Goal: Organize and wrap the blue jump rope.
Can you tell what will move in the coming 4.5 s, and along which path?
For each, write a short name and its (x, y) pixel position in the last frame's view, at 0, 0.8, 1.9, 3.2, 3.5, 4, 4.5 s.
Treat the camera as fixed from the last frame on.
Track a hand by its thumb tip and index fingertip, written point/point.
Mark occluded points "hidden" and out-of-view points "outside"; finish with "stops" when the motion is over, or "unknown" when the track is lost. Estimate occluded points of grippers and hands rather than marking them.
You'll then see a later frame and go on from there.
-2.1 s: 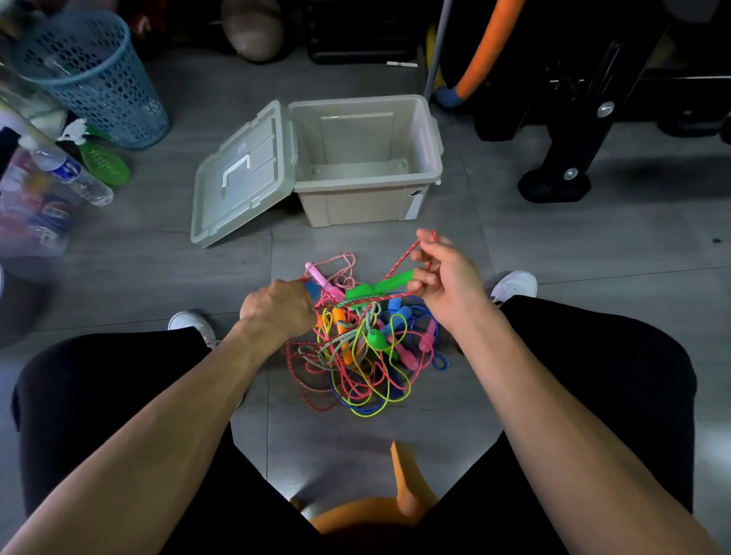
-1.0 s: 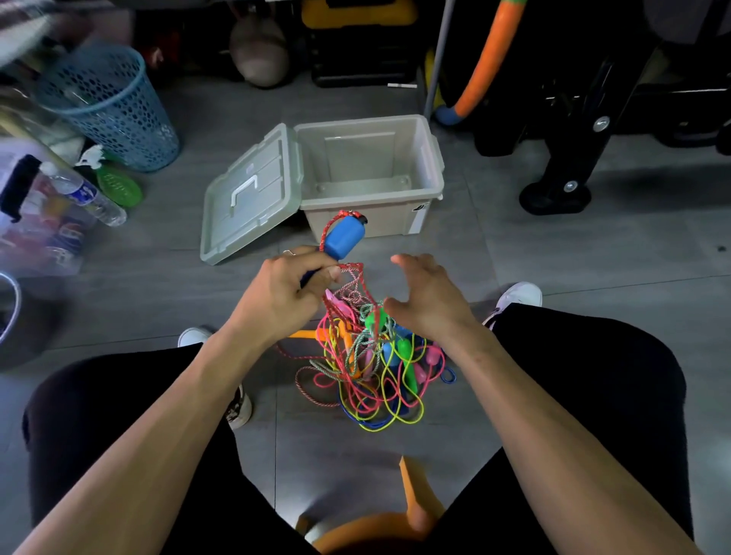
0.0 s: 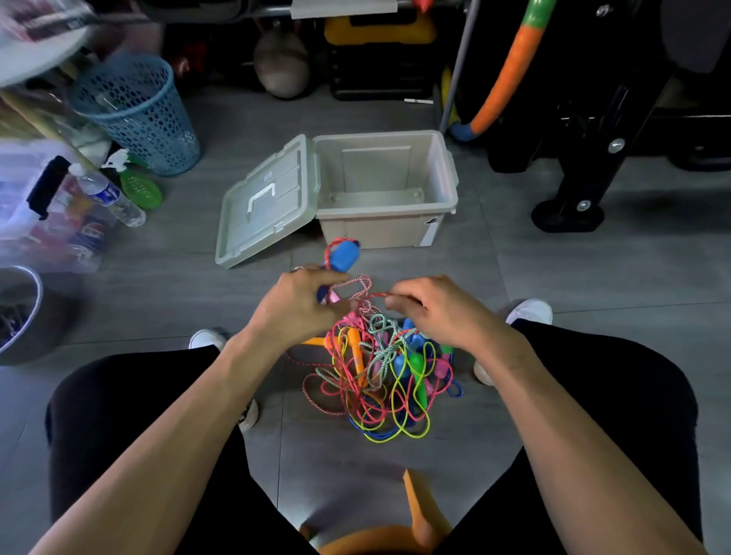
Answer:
blue-handled jump rope with red cord: (340, 280) (307, 262) (348, 272) (347, 285) (354, 284) (361, 290) (340, 297)
green-handled jump rope: (400, 352) (400, 352) (414, 320) (430, 301) (437, 315) (399, 343) (399, 343)
left hand: (350, 303)/(350, 277) (297, 259)/(302, 260) (351, 280)/(353, 292) (342, 290)/(343, 305) (354, 295)/(353, 306) (359, 301)/(357, 306) (329, 297)/(329, 301)
right hand: (382, 298)/(401, 315) (408, 294)/(421, 310) (390, 326)/(394, 324) (425, 314)/(438, 308) (413, 341)/(410, 327) (420, 314)/(418, 300) (426, 311)/(457, 319)

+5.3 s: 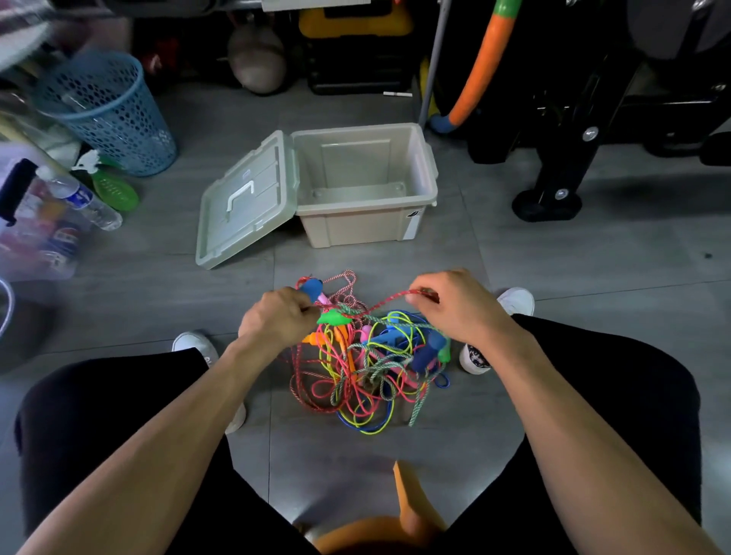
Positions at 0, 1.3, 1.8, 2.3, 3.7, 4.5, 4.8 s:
blue-handled jump rope with red cord: (331, 307) (336, 269) (322, 280) (322, 282) (348, 301) (351, 299) (374, 315)
left hand: (310, 306)/(306, 312) (338, 276)/(339, 280) (323, 293)/(323, 274) (313, 278)/(302, 288) (336, 310)/(332, 288) (329, 274)/(339, 267) (307, 322)/(324, 261)
right hand: (407, 290)/(411, 297) (352, 307)/(341, 300) (367, 286)/(369, 302) (372, 299)/(385, 311) (380, 293)/(379, 294) (367, 294)/(367, 296) (387, 287)/(391, 310)

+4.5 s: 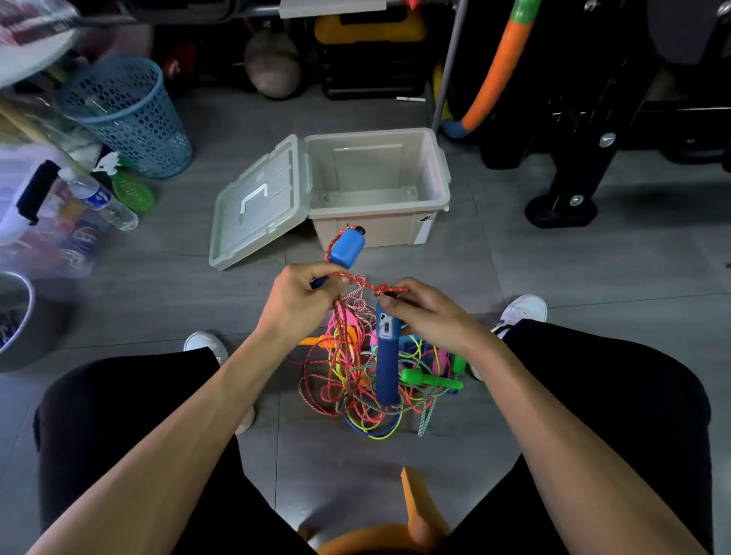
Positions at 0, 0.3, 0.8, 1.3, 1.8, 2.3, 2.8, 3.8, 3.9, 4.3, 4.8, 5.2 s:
blue-handled jump rope with red cord: (363, 303) (385, 319) (360, 314) (352, 324) (348, 311) (353, 306) (343, 306) (363, 308) (366, 303) (338, 281) (295, 270) (300, 268)
left hand: (341, 277)/(352, 271) (319, 324)/(336, 264) (346, 299)/(338, 292) (300, 313)/(296, 290) (351, 347)/(327, 306) (327, 318)/(326, 288) (319, 333)/(320, 303) (344, 341)/(346, 281) (348, 337)/(348, 280) (312, 310)/(309, 297) (320, 281)/(315, 288) (313, 248)/(324, 265)
right hand: (379, 298)/(379, 300) (399, 292)/(403, 315) (396, 282)/(401, 294) (381, 301)/(388, 305) (370, 297)/(372, 297) (375, 286)/(378, 299) (411, 297)/(393, 289) (386, 278)/(396, 292) (389, 267)/(405, 288) (410, 259)/(411, 297) (367, 311)/(368, 316) (375, 344)/(360, 339)

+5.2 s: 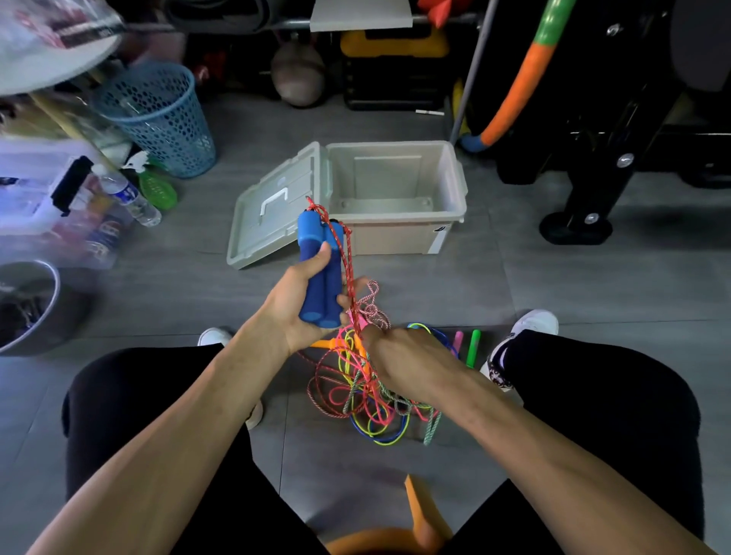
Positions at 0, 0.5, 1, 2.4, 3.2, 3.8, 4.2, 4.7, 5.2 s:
blue-handled jump rope with red cord: (322, 269) (355, 286) (402, 359) (369, 299) (331, 303) (344, 298) (323, 292) (337, 286) (382, 330)
left hand: (337, 250)/(346, 267) (343, 288)/(325, 278) (419, 391)/(373, 358) (369, 336)/(368, 317) (346, 297)/(337, 317) (342, 321)/(338, 322) (328, 274)/(344, 298) (335, 311)/(330, 309) (396, 334)/(360, 336)
right hand: (390, 347)/(376, 341) (371, 350)/(380, 358) (394, 333)/(407, 337) (426, 320)/(424, 333) (387, 361)/(412, 377) (410, 351)/(433, 366) (436, 352)/(447, 367) (434, 347)/(443, 364) (409, 310)/(412, 325)

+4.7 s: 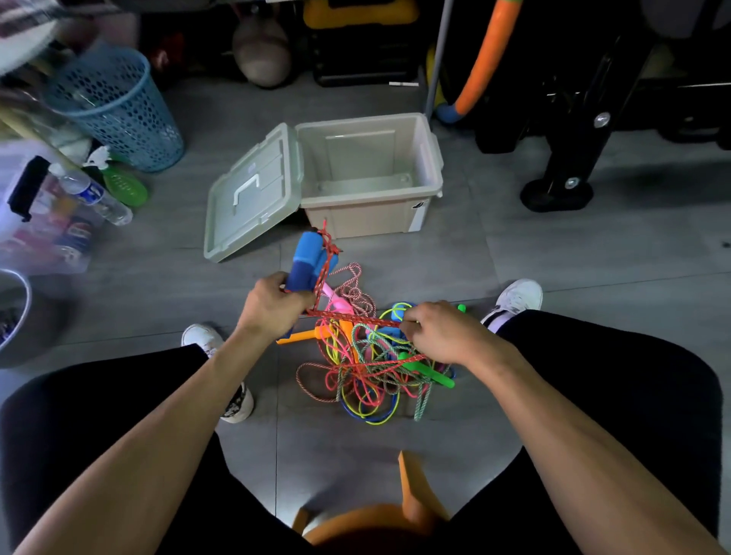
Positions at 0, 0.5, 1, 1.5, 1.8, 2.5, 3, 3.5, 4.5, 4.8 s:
blue-handled jump rope with red cord: (307, 272) (356, 313) (363, 335) (383, 352) (364, 317) (377, 327) (376, 326) (329, 264) (383, 353) (368, 313)
left hand: (309, 297)/(303, 295) (369, 316)/(337, 320) (349, 345)/(344, 330) (345, 355)/(361, 317) (354, 335)/(337, 297) (352, 326)/(361, 288) (353, 321)/(373, 290) (320, 296)/(308, 274) (359, 360)/(363, 330) (358, 323)/(366, 277)
right hand: (410, 325)/(419, 342) (380, 290)/(385, 305) (347, 307)/(356, 324) (387, 297)/(410, 292) (391, 275)/(416, 277) (403, 271)/(404, 271) (397, 265)/(400, 266) (381, 310)/(398, 324) (388, 282)/(399, 274) (405, 282)/(417, 288)

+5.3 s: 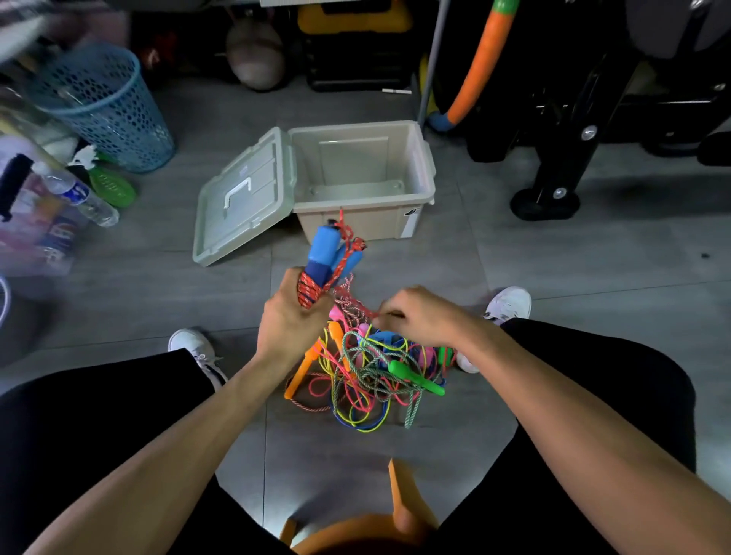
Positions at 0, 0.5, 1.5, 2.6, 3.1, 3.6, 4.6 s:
blue-handled jump rope with red cord: (324, 269) (378, 349) (352, 329) (327, 289) (348, 315) (364, 319) (353, 292)
left hand: (328, 294)/(317, 283) (338, 356)/(361, 326) (333, 340)/(340, 305) (340, 321)/(333, 307) (326, 339)/(315, 300) (362, 344)/(345, 307) (345, 328)/(340, 286)
right hand: (370, 321)/(401, 329) (369, 314)/(388, 309) (366, 332)/(384, 334) (374, 341)/(380, 349) (360, 306)/(373, 313) (357, 292)/(369, 295) (363, 271)/(374, 274)

